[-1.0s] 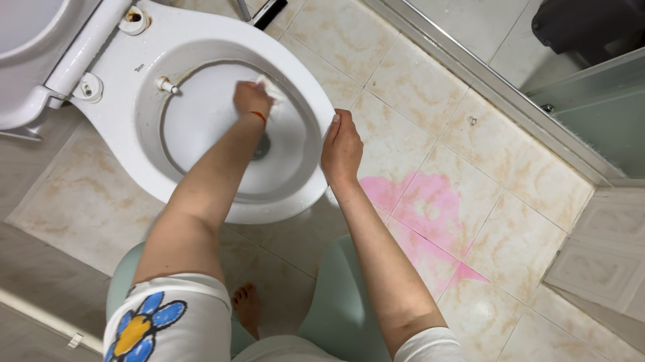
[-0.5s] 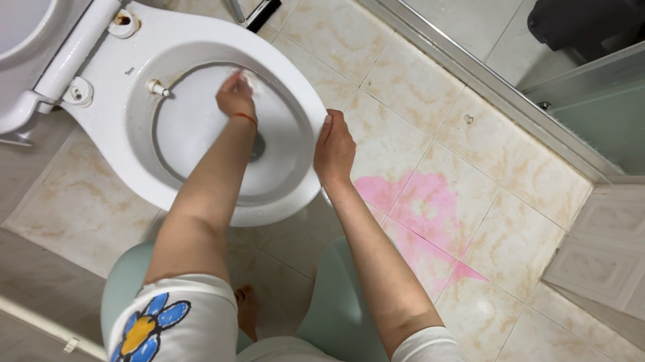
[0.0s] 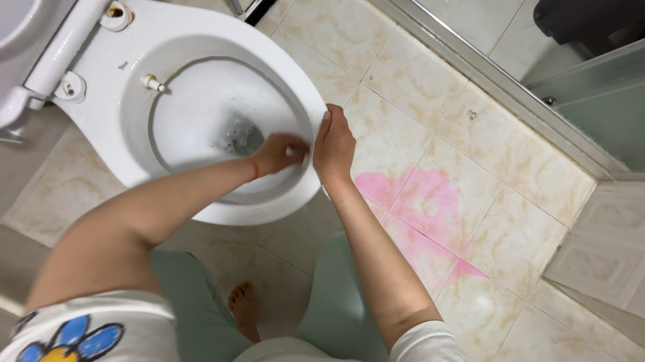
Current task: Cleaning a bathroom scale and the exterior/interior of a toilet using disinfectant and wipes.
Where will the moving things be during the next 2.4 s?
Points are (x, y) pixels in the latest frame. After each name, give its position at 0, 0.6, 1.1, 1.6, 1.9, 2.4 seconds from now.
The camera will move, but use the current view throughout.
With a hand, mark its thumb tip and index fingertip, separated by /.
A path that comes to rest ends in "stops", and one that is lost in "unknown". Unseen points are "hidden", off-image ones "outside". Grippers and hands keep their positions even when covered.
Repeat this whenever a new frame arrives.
white cleaning wipe: (292, 152) (214, 168) (200, 73) (201, 119) (201, 145) (294, 167)
left hand: (301, 153)/(305, 146) (225, 165)/(225, 161) (200, 104)/(204, 95) (217, 140)/(217, 140) (194, 149)/(196, 149) (290, 165)/(291, 163)
right hand: (328, 114)/(325, 109) (308, 115)/(322, 110) (311, 117)/(324, 110) (312, 116)/(324, 111) (312, 116)/(324, 112) (324, 111)/(332, 102)

